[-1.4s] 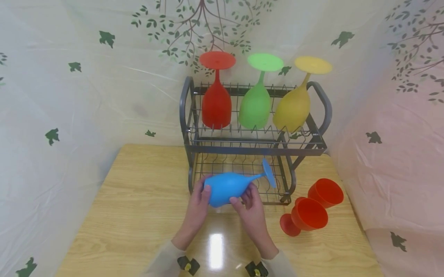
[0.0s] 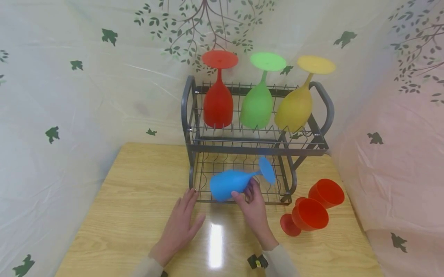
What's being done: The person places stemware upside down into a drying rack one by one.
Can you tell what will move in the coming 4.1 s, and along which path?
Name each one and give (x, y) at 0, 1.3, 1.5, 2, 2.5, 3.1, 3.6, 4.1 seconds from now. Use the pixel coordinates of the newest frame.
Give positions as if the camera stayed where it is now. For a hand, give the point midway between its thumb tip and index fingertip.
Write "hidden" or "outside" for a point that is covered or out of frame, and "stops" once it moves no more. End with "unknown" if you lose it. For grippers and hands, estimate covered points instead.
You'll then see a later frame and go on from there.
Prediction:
blue plastic wine glass: (232, 183) (220, 175) (218, 174) (214, 174) stops
right hand: (240, 183) (223, 172) (220, 172) (216, 171) (215, 170) (215, 171) (220, 171) (232, 176)

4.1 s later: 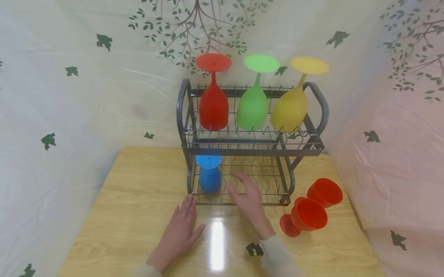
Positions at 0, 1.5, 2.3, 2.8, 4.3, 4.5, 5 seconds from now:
right hand: (230, 178) (296, 193) (318, 207) (320, 211) (315, 214) (313, 214) (310, 212)

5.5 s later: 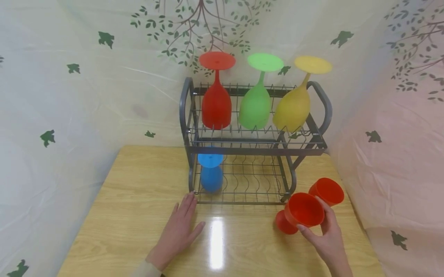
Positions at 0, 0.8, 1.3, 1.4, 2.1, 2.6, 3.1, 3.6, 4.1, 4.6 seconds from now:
red plastic wine glass: (300, 212) (285, 211) (272, 208) (270, 208) (253, 208) (241, 208) (239, 210) (234, 211) stops
left hand: (201, 210) (204, 207) (206, 205) (206, 205) (212, 199) (219, 199) (226, 202) (229, 204) (229, 206) (224, 205)
right hand: (307, 210) (289, 206) (274, 202) (271, 202) (250, 206) (239, 209) (232, 210) (228, 210) (227, 212) (232, 211)

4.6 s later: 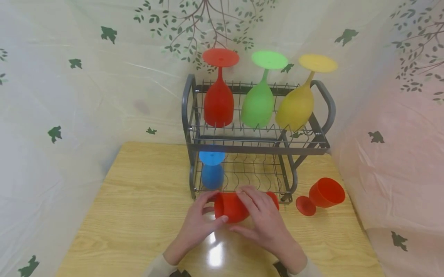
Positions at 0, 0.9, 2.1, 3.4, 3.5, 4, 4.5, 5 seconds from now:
red plastic wine glass: (235, 208) (233, 201) (232, 192) (238, 192) (239, 191) (244, 188) (249, 183) (250, 177)
left hand: (225, 203) (212, 199) (212, 190) (219, 191) (219, 191) (216, 196) (218, 204) (216, 208)
right hand: (233, 210) (264, 194) (261, 193) (245, 192) (246, 192) (250, 188) (256, 183) (257, 178)

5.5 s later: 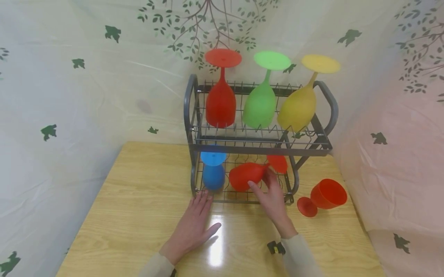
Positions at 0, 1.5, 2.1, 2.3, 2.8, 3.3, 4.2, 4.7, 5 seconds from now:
red plastic wine glass: (250, 174) (241, 172) stops
right hand: (255, 173) (243, 173) (243, 173) (243, 173) (252, 172) (271, 175) (327, 191) (346, 194) (350, 195)

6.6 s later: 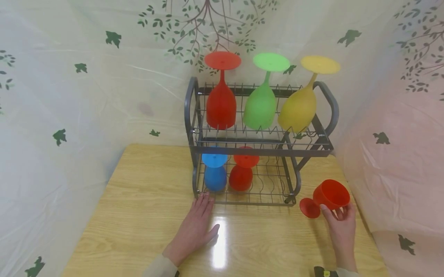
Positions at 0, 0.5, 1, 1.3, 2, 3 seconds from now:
red plastic wine glass: (325, 197) (324, 196) (329, 196) (331, 195) (326, 197) (290, 198)
right hand: (332, 199) (331, 199) (337, 199) (338, 198) (333, 200) (295, 201)

